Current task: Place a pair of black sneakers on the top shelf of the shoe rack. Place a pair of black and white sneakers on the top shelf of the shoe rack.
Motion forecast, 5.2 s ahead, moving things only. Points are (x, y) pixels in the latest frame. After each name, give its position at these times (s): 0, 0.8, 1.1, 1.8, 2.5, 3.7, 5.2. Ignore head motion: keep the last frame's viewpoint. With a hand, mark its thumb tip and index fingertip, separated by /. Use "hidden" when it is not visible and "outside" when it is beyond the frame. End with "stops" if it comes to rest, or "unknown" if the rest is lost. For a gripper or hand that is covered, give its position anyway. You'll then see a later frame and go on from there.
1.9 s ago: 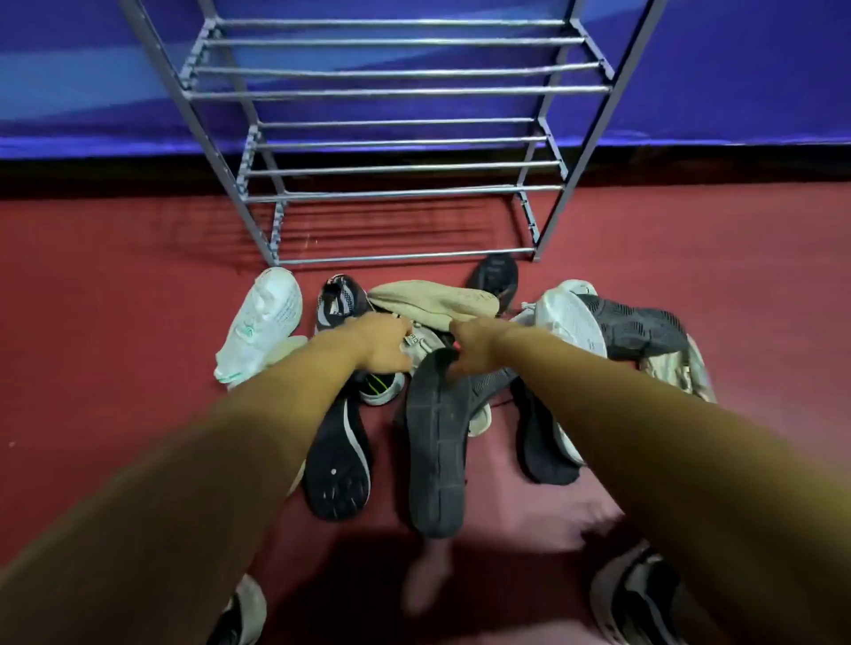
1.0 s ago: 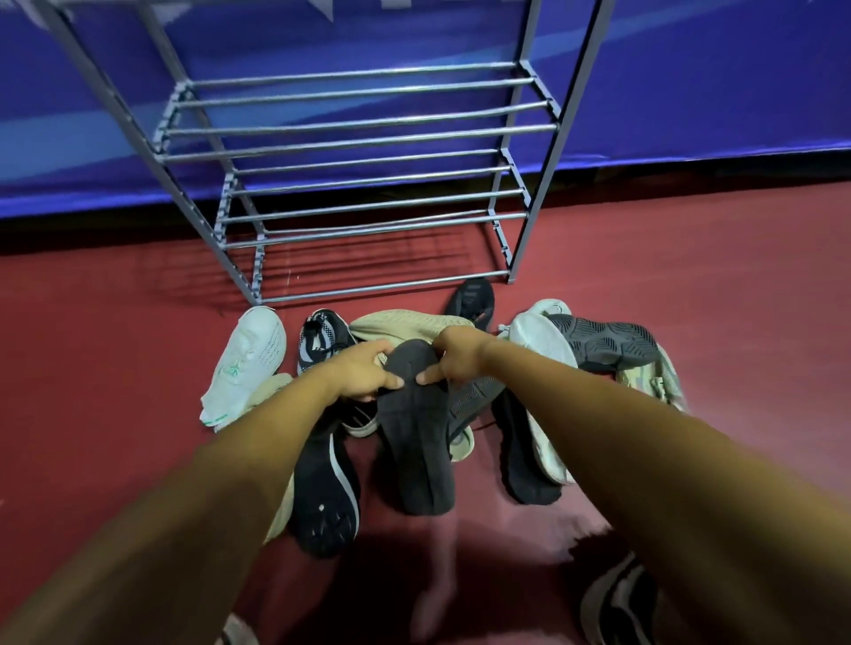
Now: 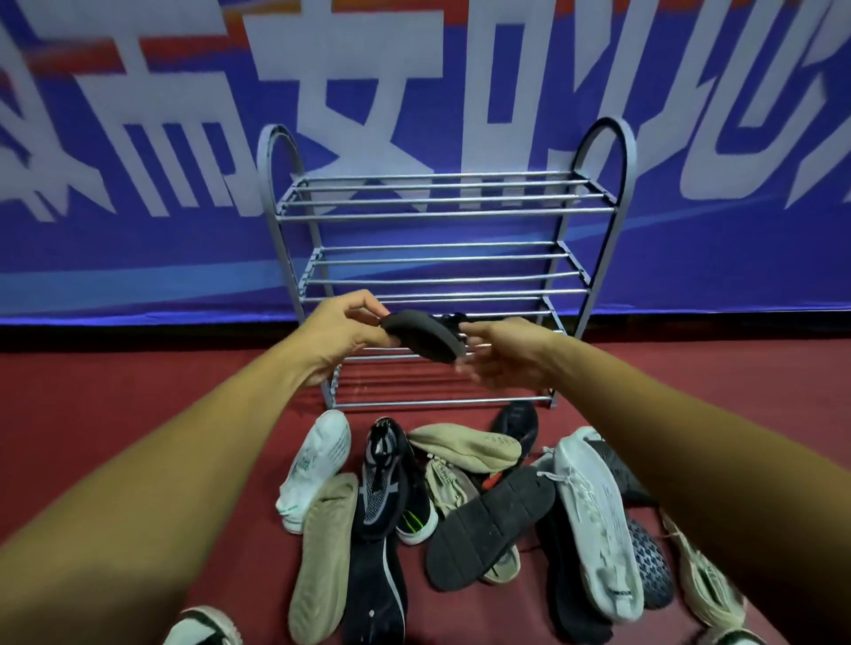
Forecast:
black sneaker with orange marks: (425, 335) (397, 247) (366, 254) (347, 224) (324, 190) (315, 187) (315, 187)
left hand: (390, 350)/(386, 326) (381, 272)/(382, 272) (343, 272)/(355, 275) (330, 248)/(334, 252) (319, 223)/(316, 228) (355, 282)/(356, 284) (586, 533)/(569, 536)
right hand: (457, 329)/(455, 347) (425, 256)/(416, 270) (391, 265)/(397, 269) (366, 263)/(368, 269) (341, 213)/(337, 224) (388, 264)/(395, 268) (610, 507)/(631, 503)

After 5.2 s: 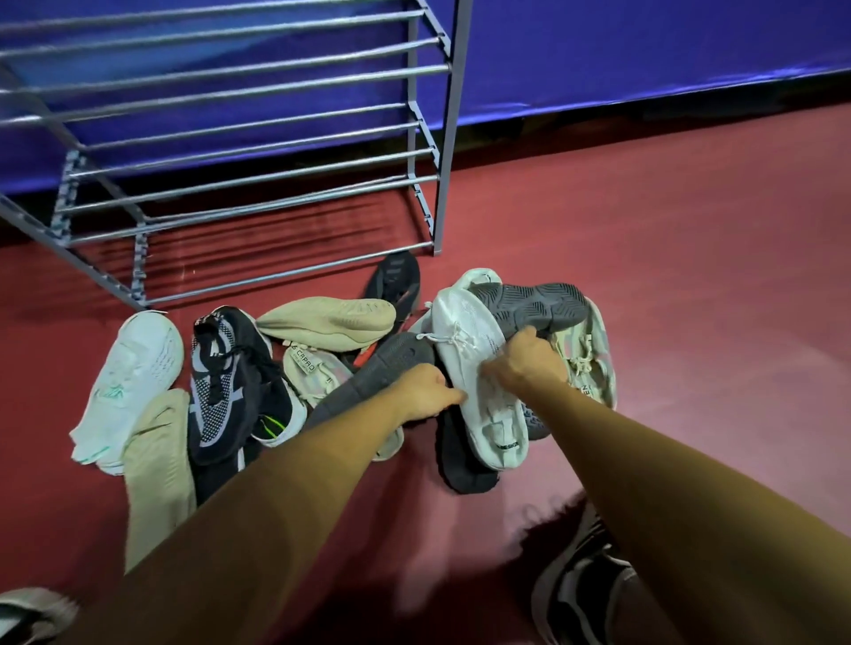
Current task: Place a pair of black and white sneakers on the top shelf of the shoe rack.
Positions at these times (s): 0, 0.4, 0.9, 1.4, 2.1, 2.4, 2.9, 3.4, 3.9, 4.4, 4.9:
black and white mesh sneaker: (460, 455) (460, 455) (460, 455) (460, 455) (462, 397) (450, 374) (323, 295) (58, 153) outside outside outside
white lace-up sneaker: (479, 376) (456, 359) (348, 336) (324, 340) stops
left hand: (466, 398)/(447, 405) (434, 373)/(421, 374) (315, 355)/(315, 355) (320, 358)/(314, 353) (447, 394)/(423, 374) (437, 378)/(418, 356) (326, 282)/(317, 287) (225, 232)/(210, 187) (15, 92)/(22, 66) outside (60, 99)/(69, 102)
right hand: (493, 362)/(516, 351) (458, 335)/(478, 353) (368, 350)/(383, 357) (401, 376)/(414, 381) (464, 381)/(475, 374) (457, 371)/(463, 362) (325, 256)/(351, 250) (61, 82)/(161, 100) (110, 21)/(135, 51) outside/(5, 49) (145, 168)/(161, 138)

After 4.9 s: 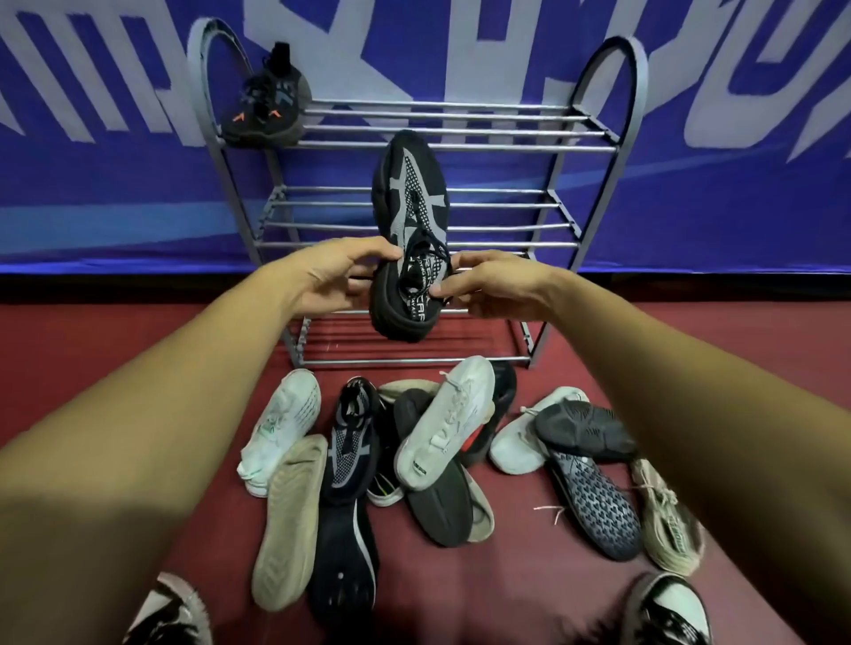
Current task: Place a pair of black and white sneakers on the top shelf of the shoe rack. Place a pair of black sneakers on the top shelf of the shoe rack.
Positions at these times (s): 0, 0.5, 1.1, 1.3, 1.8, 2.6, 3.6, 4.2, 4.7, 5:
black and white mesh sneaker: (410, 237) (395, 231) (396, 215) (406, 192) (400, 125) (436, 108) (454, 113) stops
left hand: (402, 258)/(403, 259) (392, 255)/(392, 253) (393, 226)/(393, 232) (398, 195)/(401, 212) (399, 165)/(398, 176) (426, 133)/(420, 143) (428, 180)/(428, 192) (355, 392)/(345, 398) (341, 430)/(329, 431) (342, 445)/(328, 448)
right hand: (429, 295)/(435, 279) (422, 291)/(426, 275) (427, 258)/(431, 255) (435, 233)/(442, 234) (428, 158)/(432, 167) (449, 130)/(459, 157) (458, 184)/(460, 200) (365, 378)/(381, 394) (353, 441)/(362, 449) (355, 451)/(367, 454)

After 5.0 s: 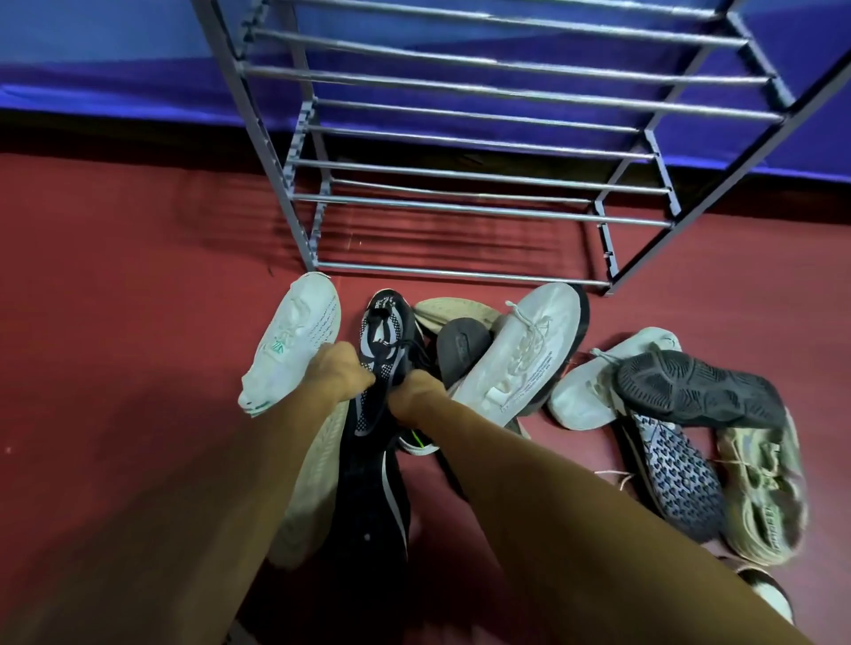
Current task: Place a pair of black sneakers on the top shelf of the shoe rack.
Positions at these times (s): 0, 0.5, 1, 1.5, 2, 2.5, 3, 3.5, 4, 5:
black and white mesh sneaker: (380, 362) (395, 355) (468, 230) (533, 108) outside outside outside outside outside outside
left hand: (370, 382)/(352, 383) (387, 365)/(367, 362) (467, 219)/(452, 230) outside outside outside outside outside outside outside
right hand: (387, 391)/(399, 392) (430, 383)/(439, 381) (545, 258)/(553, 254) (708, 116)/(725, 95) outside outside outside outside outside outside

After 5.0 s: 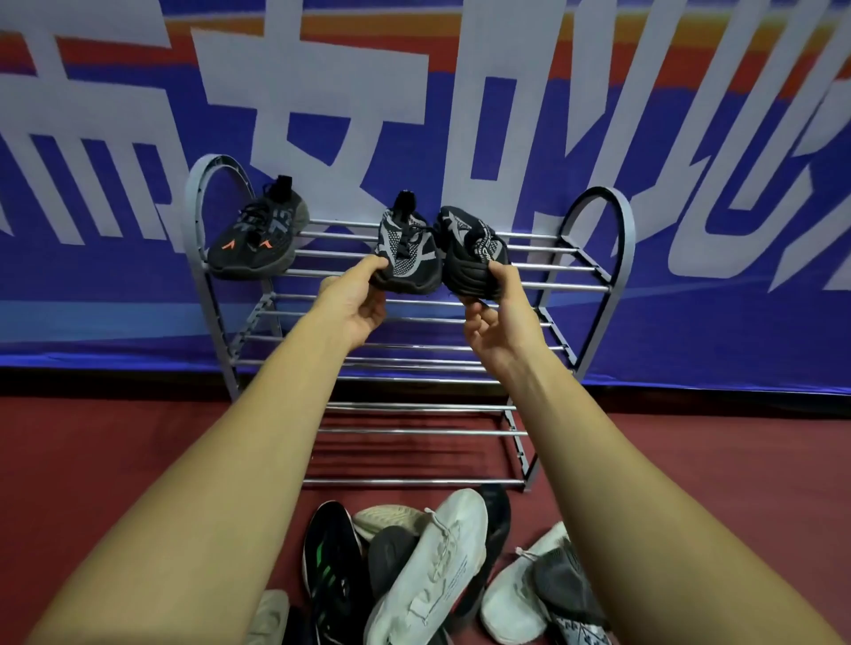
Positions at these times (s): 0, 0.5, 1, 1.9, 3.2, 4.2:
black sneaker with orange marks: (391, 559) (391, 559) (391, 559) outside (347, 406) (269, 358)
left hand: (391, 264)/(385, 272) (387, 270)/(402, 302) (387, 541)/(382, 553) (401, 576)/(392, 571) (322, 425)/(313, 433) (196, 429)/(258, 378)
right hand: (481, 269)/(469, 283) (454, 307)/(452, 329) (408, 554)/(413, 557) (434, 577)/(438, 570) (375, 460)/(367, 387) (292, 421)/(319, 321)

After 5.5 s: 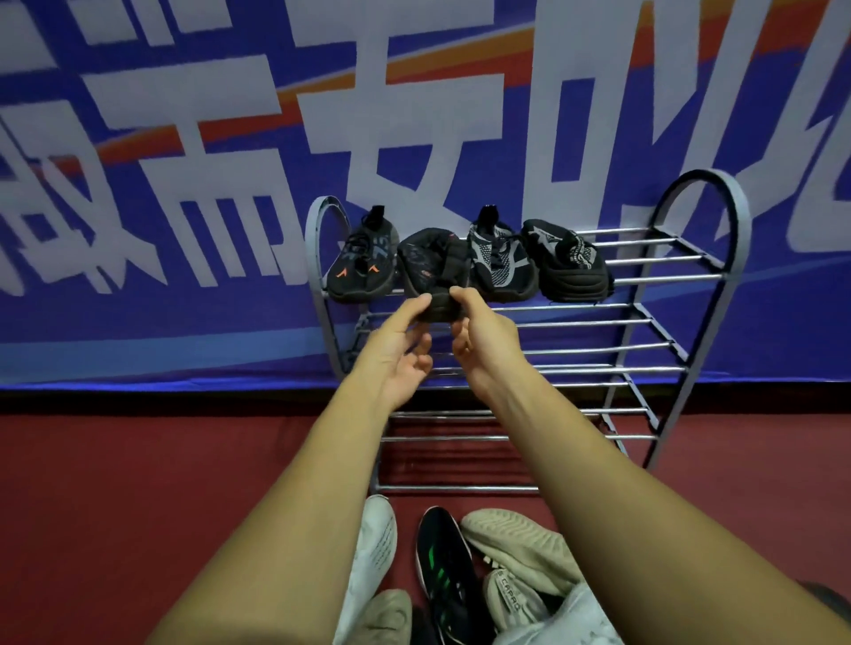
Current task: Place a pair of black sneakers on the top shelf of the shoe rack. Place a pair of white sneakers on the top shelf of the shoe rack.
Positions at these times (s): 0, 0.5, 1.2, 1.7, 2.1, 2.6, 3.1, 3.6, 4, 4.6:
white lace-up sneaker: (565, 625) (565, 625) (565, 625) (569, 633) (567, 634) (585, 534) (655, 365) (665, 255) (654, 264) (646, 267)
left hand: (438, 301)/(434, 308) (444, 283)/(440, 295) (488, 501)/(488, 509) outside/(506, 625) outside/(506, 639) (542, 591)/(559, 582) (637, 448)/(646, 433) (680, 307)/(674, 303) (671, 289)/(663, 291) (652, 374)/(653, 372)
right hand: (450, 293)/(451, 311) (441, 283)/(440, 302) (556, 500)/(570, 520) outside outside/(569, 640) (599, 556)/(636, 561) (729, 391)/(706, 402) (714, 308)/(694, 307) (693, 283)/(668, 292) (652, 365)/(651, 374)

